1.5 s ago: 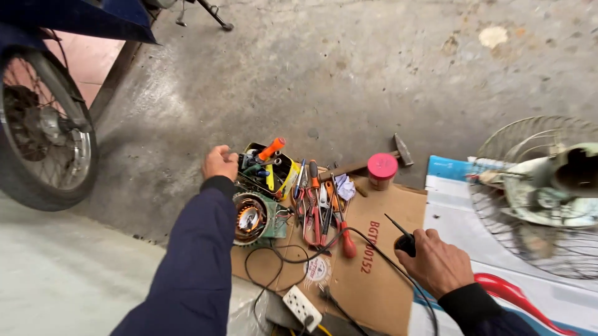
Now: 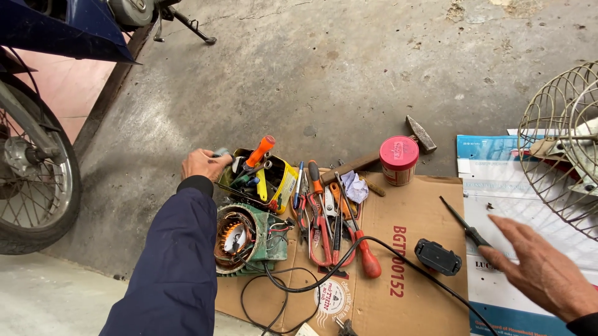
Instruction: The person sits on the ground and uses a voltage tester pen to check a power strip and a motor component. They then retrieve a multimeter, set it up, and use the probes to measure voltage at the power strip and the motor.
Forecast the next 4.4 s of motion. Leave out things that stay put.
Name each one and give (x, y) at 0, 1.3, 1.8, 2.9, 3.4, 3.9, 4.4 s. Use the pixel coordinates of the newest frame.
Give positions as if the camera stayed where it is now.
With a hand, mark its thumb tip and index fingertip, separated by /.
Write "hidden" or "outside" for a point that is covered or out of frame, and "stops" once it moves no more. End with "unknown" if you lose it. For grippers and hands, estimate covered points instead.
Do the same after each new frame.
gray rotary switch with black knob: (221, 154) outside outside outside outside outside outside
left hand: (228, 159)/(218, 166) outside outside outside outside outside outside
right hand: (482, 250)/(489, 212) outside outside outside outside outside outside

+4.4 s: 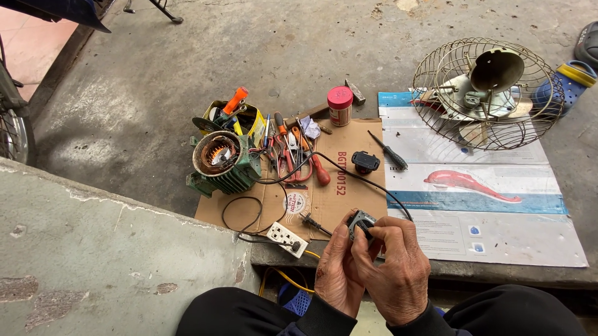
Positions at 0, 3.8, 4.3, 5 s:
gray rotary switch with black knob: (362, 226) outside outside hidden
right hand: (361, 229)/(371, 235) outside outside (561, 319)/(555, 305)

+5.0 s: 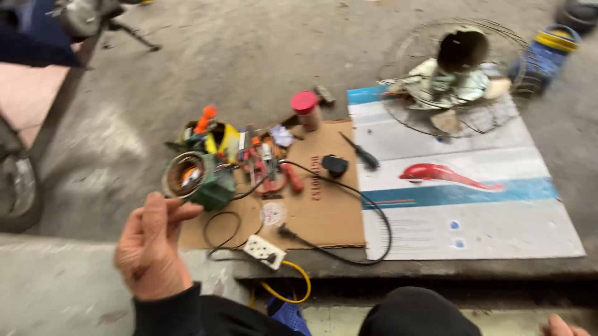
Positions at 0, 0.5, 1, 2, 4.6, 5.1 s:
dark green voltage tester pen: (361, 152) (361, 152) (361, 152) (376, 131) (247, 233) (248, 233)
left hand: (159, 198)/(178, 204) (108, 284)/(105, 252) (100, 264)/(103, 241) (107, 264)/(97, 246) unknown
right hand: (551, 318)/(544, 302) (377, 216)/(381, 169) (290, 288)/(297, 265) (382, 133)/(388, 129) (259, 224)/(253, 225) (259, 224)/(255, 223)

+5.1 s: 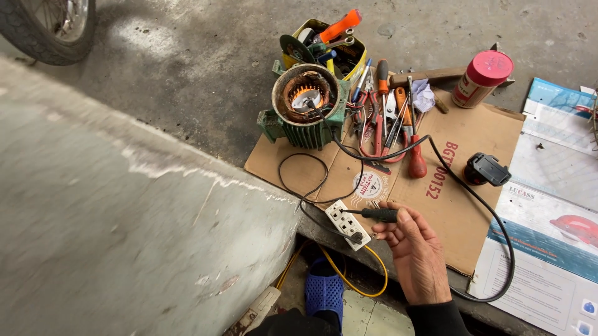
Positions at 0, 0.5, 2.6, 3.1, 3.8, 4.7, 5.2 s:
dark green voltage tester pen: (373, 214) (376, 223) (384, 229) (396, 220) (453, 249) (456, 275) (453, 264)
white power strip: (348, 225) (348, 225) (348, 225) (348, 225) (381, 232) (382, 251) (386, 251)
right hand: (401, 214)/(388, 206) (410, 222)/(402, 216) (422, 229)/(406, 219) (438, 223)/(423, 213) (522, 260)/(491, 242) (531, 286)/(497, 265) (525, 272)/(494, 254)

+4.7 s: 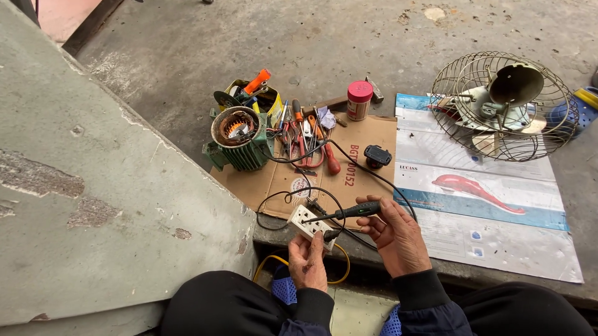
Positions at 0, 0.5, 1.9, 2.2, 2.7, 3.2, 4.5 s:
right hand: (383, 202)/(368, 199) (386, 200)/(370, 197) (387, 195)/(374, 194) (388, 195)/(374, 195) (388, 197)/(373, 196) (388, 196)/(373, 195) (390, 195)/(380, 192)

